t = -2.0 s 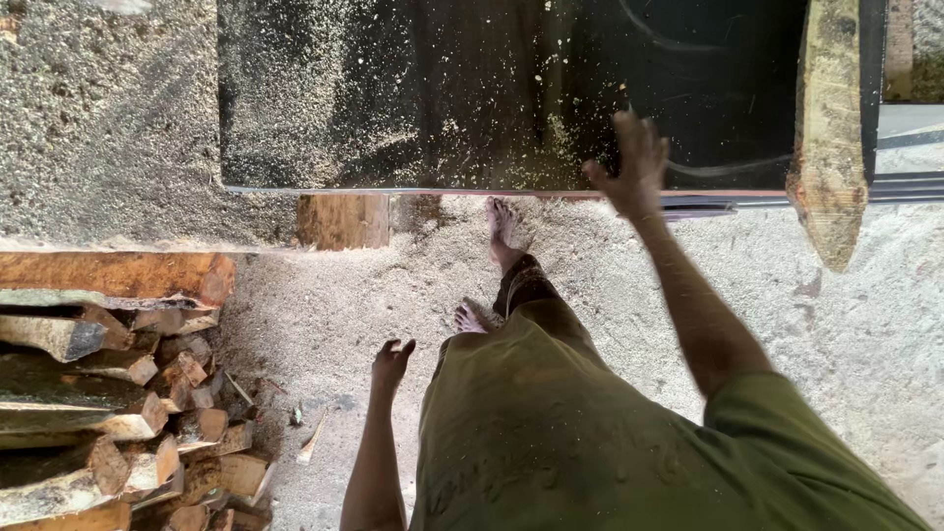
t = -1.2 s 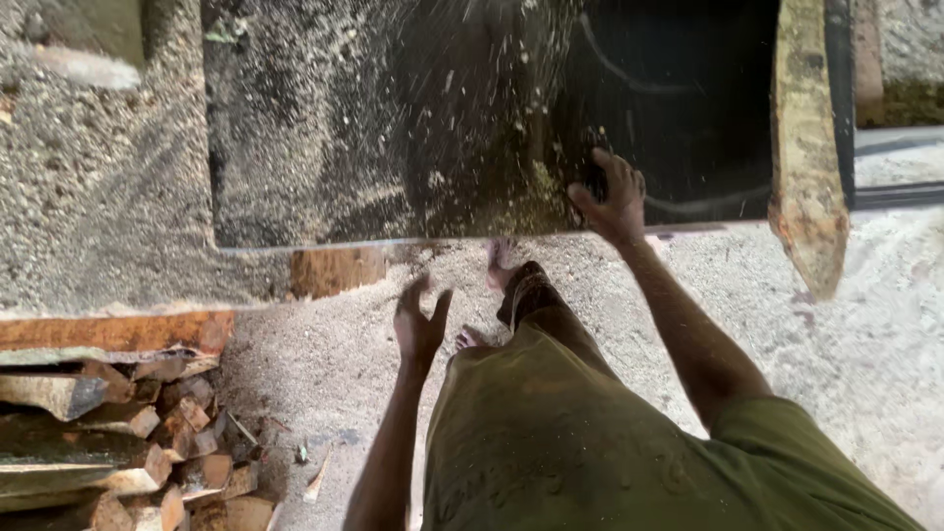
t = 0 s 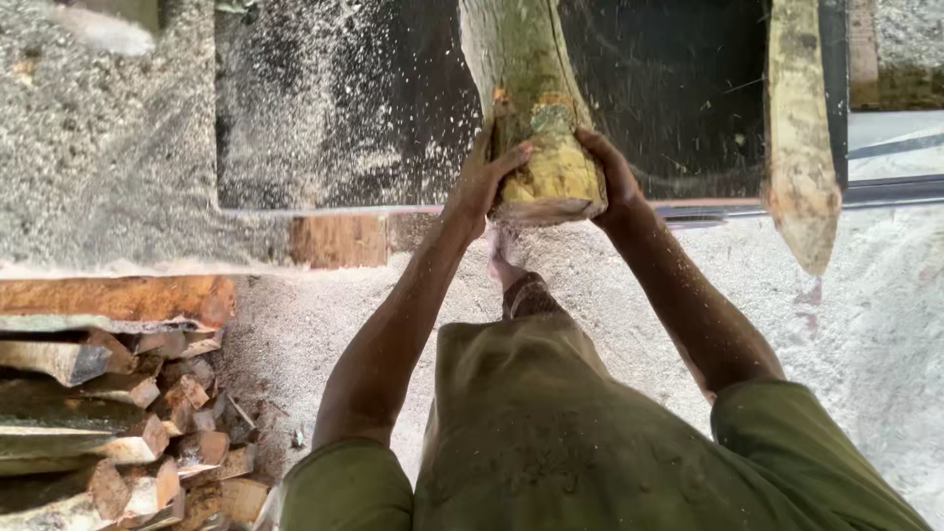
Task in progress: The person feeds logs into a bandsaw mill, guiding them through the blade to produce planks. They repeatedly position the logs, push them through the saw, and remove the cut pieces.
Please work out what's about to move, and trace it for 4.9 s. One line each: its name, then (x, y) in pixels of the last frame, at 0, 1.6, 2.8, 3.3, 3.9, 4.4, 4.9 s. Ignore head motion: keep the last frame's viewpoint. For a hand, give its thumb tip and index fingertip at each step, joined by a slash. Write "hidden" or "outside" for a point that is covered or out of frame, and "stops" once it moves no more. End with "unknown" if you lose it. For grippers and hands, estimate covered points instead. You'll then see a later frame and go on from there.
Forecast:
curved greenish log: (531, 96) hidden hidden hidden (596, 47) (601, 124) (672, 216)
grey bark slab: hidden (792, 31) (847, 135) stops
right hand: (581, 132)/(548, 147) (717, 124)/(791, 66) (593, 235)/(621, 186) unknown

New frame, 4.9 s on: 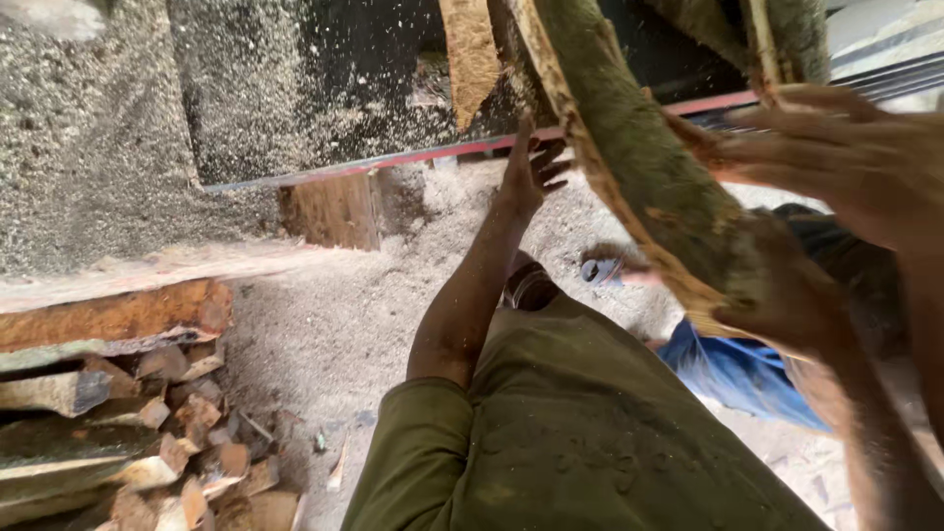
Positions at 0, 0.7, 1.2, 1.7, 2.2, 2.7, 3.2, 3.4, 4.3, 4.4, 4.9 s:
curved greenish log: (642, 162) (659, 149) (670, 143) hidden hidden hidden hidden hidden hidden hidden hidden
thin plank with pointed end: (469, 52) (469, 52) (511, 51) (623, 84) (715, 88) (702, 2) stops
small wood scrap: (432, 81) hidden hidden (486, 275) (470, 293) hidden hidden hidden hidden hidden hidden
left hand: (521, 118)/(542, 137) (485, 136)/(457, 68) (469, 181)/(466, 136) (476, 290)/(471, 280) (457, 310)/(446, 313) (517, 283)/(506, 254) (451, 350)/(427, 341) (462, 331)/(441, 322) (485, 195)/(478, 194) (493, 148)/(483, 148) outside
right hand: (717, 222)/(718, 178) (566, 211)/(573, 153) (501, 95)/(525, 25) (602, 127)/(628, 71) (664, 129)/(709, 74) (617, 287)/(618, 275) (649, 346)/(653, 332) (594, 315)/(593, 293) outside outside outside

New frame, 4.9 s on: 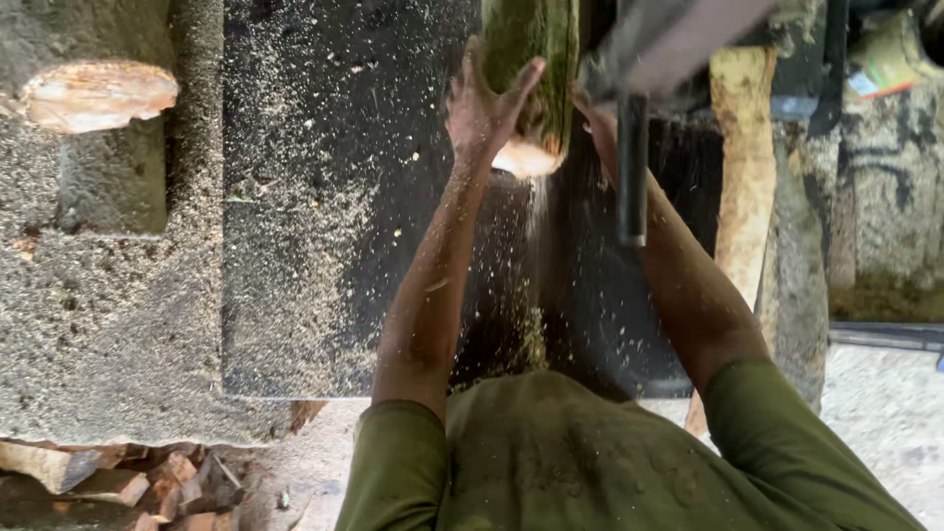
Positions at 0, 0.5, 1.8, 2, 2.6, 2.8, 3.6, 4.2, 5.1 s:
mossy log with pale paint spot: (528, 81) (536, 108) (517, 327) (517, 219) hidden hidden hidden (514, 152) (532, 179)
pale sawn slab: hidden hidden (640, 298) (636, 302) (821, 271) (825, 260) (823, 423) stops
left hand: (538, 69)/(466, 34) (548, 107)/(484, 61) (517, 390)/(484, 326) (485, 213)/(449, 178) (459, 385)/(434, 353) (439, 455)/(413, 424) (414, 471)/(394, 453) (483, 361)/(472, 355) (563, 235)/(534, 167)
right hand: (583, 105)/(599, 82) (563, 80)/(563, 81) (541, 409)/(551, 314) (563, 281)/(639, 210) (743, 297)/(841, 253) (764, 294)/(819, 252) (712, 442)/(714, 367) (549, 324)/(557, 287) (567, 178)/(602, 145)

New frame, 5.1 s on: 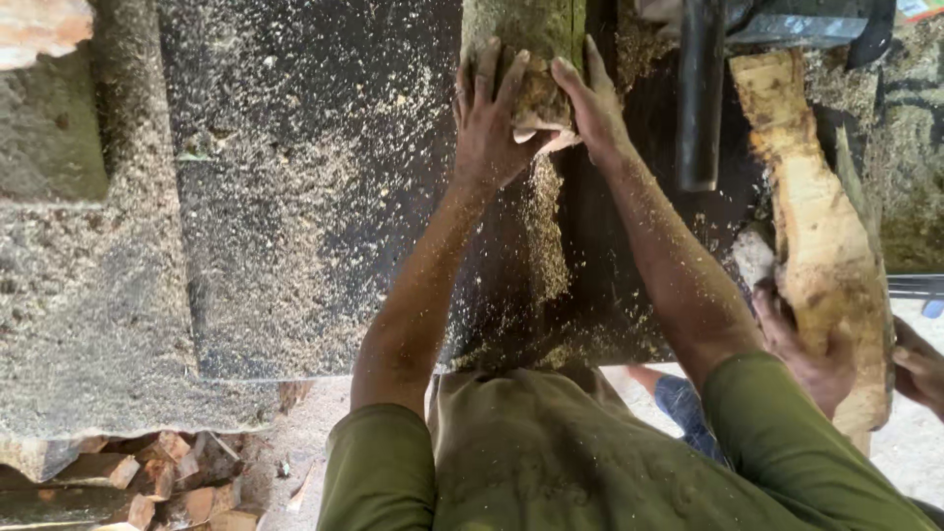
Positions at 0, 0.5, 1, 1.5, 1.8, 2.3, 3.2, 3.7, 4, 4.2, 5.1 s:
mossy log with pale paint spot: (524, 62) (533, 151) (522, 254) (495, 48) hidden hidden hidden hidden (587, 18) (582, 39) (588, 227)
yellowish rough-edged plank: hidden hidden (605, 208) (656, 166) (676, 169) (842, 167) (840, 202) stops
left hand: (560, 136)/(524, 52) (570, 240)/(532, 167) (575, 388)/(560, 341) (475, 45)/outside (477, 112)/(427, 70) (428, 391)/(390, 379) (432, 395)/(410, 383) (475, 304)/(457, 285) (534, 109)/(503, 77) (545, 48)/(534, 27) (552, 342)/(524, 301)
right hand: (560, 66)/(595, 34) (565, 174)/(598, 129) (649, 301)/(684, 257) (598, 239)/(656, 179) (636, 224)/(683, 180) (780, 204)/(841, 165) (590, 267)/(627, 231) (598, 242)/(647, 184) (590, 15)/outside (562, 29)/(604, 9) (583, 303)/(652, 223)

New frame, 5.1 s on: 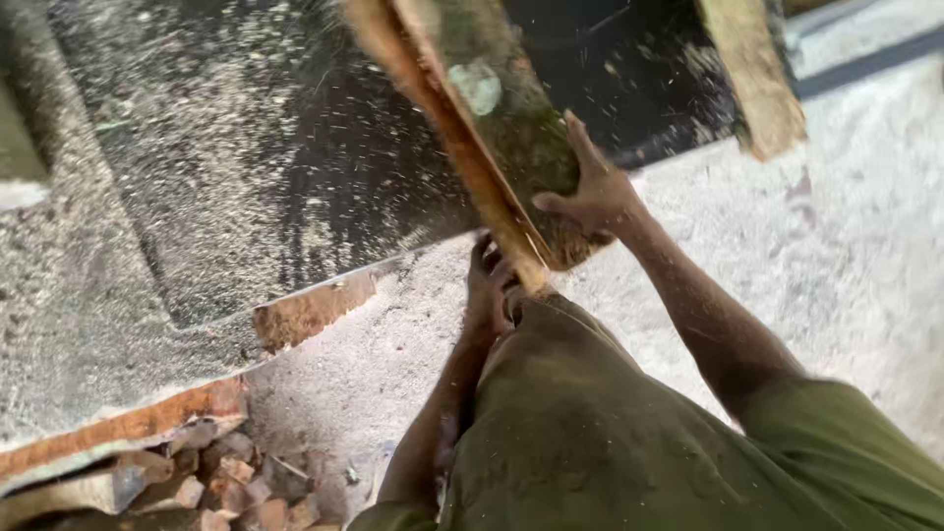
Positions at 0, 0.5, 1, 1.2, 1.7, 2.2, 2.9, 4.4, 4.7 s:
mossy log with pale paint spot: (509, 125) (527, 120) (527, 120) (566, 132) (480, 229) (412, 334) hidden hidden hidden
orange-tan plank with wide end: (450, 140) (433, 128) (683, 80) (701, 87) stops
thick mottled log: hidden hidden hidden hidden hidden hidden hidden (467, 76) (482, 131)
left hand: (516, 254)/(490, 231) (497, 324)/(467, 287) (563, 283)/(542, 254) (553, 251)/(542, 236) (461, 251)/(487, 230) (483, 437)/(488, 409) (378, 486)/(381, 509) (477, 98)/(406, 69) (500, 188)/(419, 143)
right hand: (533, 206)/(575, 111) (450, 274)/(490, 163) (633, 58)/outside (603, 126)/(607, 63) (532, 179)/(522, 173) (361, 248)/(366, 257) (310, 415)/(319, 396) (494, 16)/(488, 10) (508, 83)/(500, 81)

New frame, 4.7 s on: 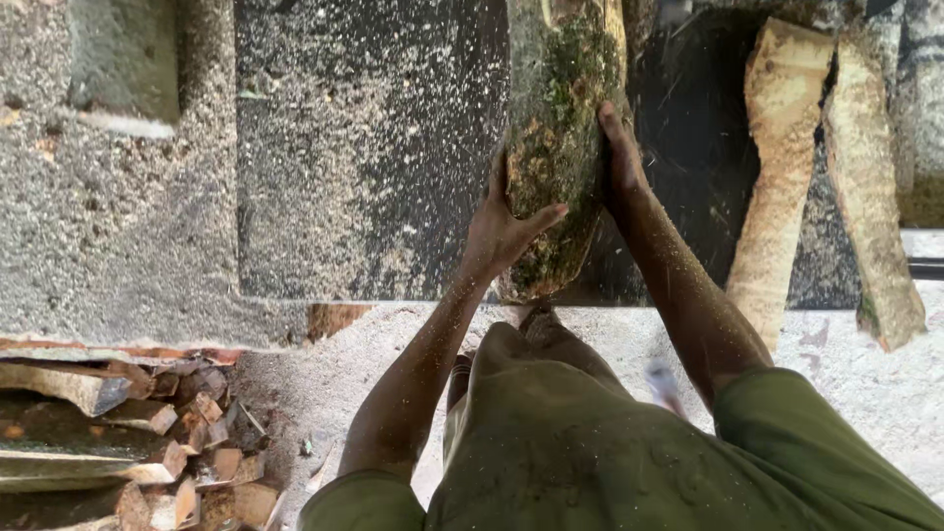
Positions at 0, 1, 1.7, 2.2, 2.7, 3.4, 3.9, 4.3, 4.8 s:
thick mottled log: (563, 148) (502, 217) (420, 142) hidden hidden hidden hidden hidden (543, 28)
dark bark-covered slab: hidden (594, 217) (596, 184) (635, 215) (636, 280) (297, 41) stops
left hand: (567, 212)/(496, 137) (459, 328)/(492, 305) (339, 191)/(365, 180) (442, 237)/(458, 237) (600, 303)/(600, 296) (414, 374)/(422, 381) (433, 388)/(428, 410) (439, 348)/(434, 344) (497, 141)/(460, 105)
right hand: (610, 108)/(593, 102) (597, 256)/(658, 213) (482, 153)/(530, 67) (660, 281)/(715, 249) (693, 388)/(707, 375) (441, 91)/(460, 41) (603, 379)/(620, 334) (591, 368)/(596, 341) (622, 95)/(640, 50)

